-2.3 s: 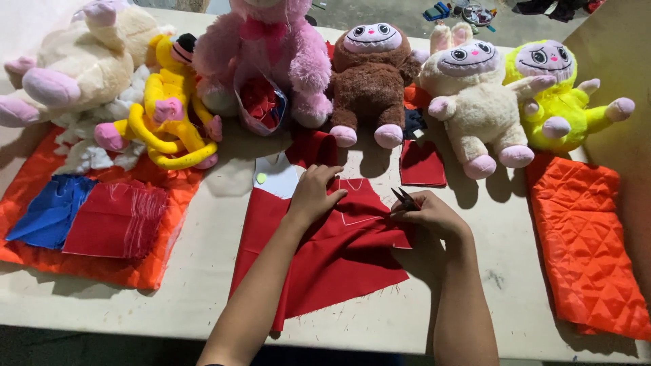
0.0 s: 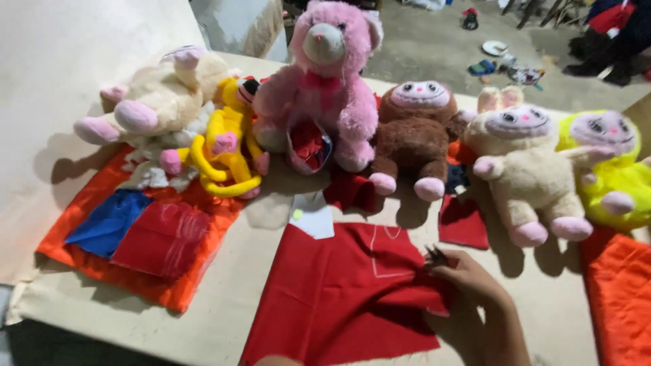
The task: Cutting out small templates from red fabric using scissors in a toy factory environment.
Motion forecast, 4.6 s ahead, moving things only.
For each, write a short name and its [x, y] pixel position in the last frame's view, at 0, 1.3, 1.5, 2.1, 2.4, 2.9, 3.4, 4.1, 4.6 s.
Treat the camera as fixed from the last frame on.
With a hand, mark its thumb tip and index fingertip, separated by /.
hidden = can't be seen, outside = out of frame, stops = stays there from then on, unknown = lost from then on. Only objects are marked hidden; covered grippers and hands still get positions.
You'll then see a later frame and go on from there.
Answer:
large red fabric with chalk outline: [341, 295] [345, 297] [352, 304] [353, 297] [353, 296] [353, 295] [351, 297] [352, 300] [354, 302]
small black thread snips: [437, 258] [440, 260] [450, 243] [433, 230] [427, 231] [428, 231] [434, 223] [420, 230] [418, 232]
right hand: [425, 268]/[425, 270] [426, 272]/[429, 274] [436, 256]/[435, 249] [418, 244]/[413, 242] [416, 243]/[411, 237] [419, 233]/[411, 228] [418, 221]/[418, 218] [410, 236]/[409, 228] [408, 234]/[409, 234]

